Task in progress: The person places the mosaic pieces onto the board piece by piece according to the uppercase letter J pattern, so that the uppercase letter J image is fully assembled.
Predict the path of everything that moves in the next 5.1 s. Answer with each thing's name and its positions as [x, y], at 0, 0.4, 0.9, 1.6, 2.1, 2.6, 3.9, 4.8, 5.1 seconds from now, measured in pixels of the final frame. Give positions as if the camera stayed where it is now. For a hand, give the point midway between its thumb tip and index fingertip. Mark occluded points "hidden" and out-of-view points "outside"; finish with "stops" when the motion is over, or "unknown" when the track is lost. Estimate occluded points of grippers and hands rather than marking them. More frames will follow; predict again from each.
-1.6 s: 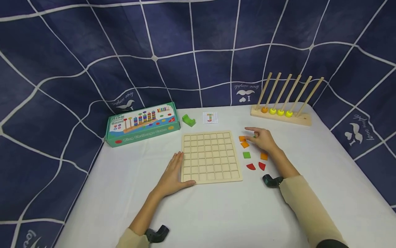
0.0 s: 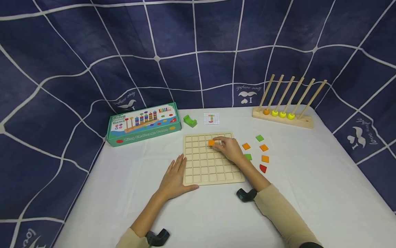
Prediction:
orange square tile: [212, 143] [204, 143] stops
green square tile: [260, 138] [260, 138] [260, 138] [260, 138] [260, 138] [258, 135] [210, 143] stops
right hand: [211, 143] [202, 143] [202, 143] [244, 135] [262, 139] [260, 136] [209, 143] [228, 143] [242, 145]

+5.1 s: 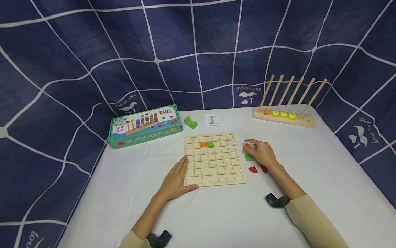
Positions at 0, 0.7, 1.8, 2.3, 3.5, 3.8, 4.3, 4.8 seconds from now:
orange square tile: [247, 147] [248, 146] [217, 143] stops
orange square tile: [264, 148] [264, 148] [264, 148] [264, 148] [264, 148] [266, 147] [261, 144] [229, 148]
right hand: [243, 146] [249, 147] [217, 143] [216, 144] [262, 148] [267, 149] [263, 146] [228, 149]

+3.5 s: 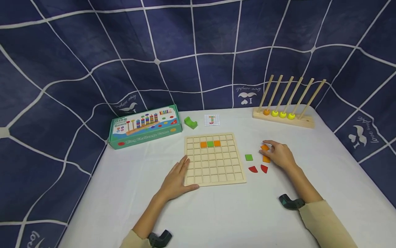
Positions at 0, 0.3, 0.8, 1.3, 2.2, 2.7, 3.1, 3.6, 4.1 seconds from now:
orange square tile: [265, 147] [265, 147] [261, 144] [229, 147] [211, 149] stops
green square tile: [249, 157] [249, 157] [249, 157] [249, 157] [249, 157] [249, 157] [249, 157] [248, 157] [230, 153]
right hand: [262, 148] [267, 148] [263, 146] [228, 148] [210, 150] [222, 149] [244, 153] [250, 159] [231, 155]

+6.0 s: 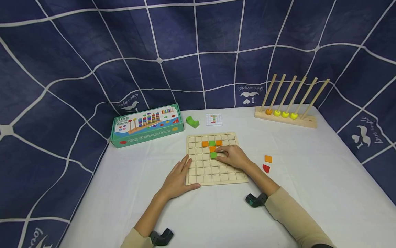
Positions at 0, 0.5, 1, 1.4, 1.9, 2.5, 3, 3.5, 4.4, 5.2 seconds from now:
orange square tile: [268, 158] [268, 158] [268, 158] [268, 158] [266, 155] [229, 162] [215, 162] stops
right hand: [213, 157] [217, 156] [255, 156] [270, 160] [268, 158] [229, 164] [214, 163] [213, 164] [218, 162] [256, 170]

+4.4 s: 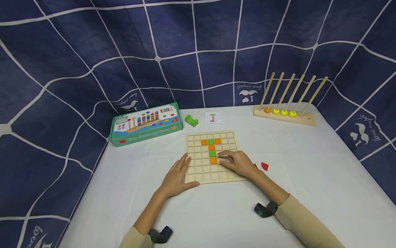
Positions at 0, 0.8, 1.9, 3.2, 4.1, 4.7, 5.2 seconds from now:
red quarter-circle tile: [256, 165] [254, 166] [251, 158] [214, 167] stops
right hand: [217, 161] [255, 169] [250, 160] [211, 170] [214, 168] [252, 166] [264, 168]

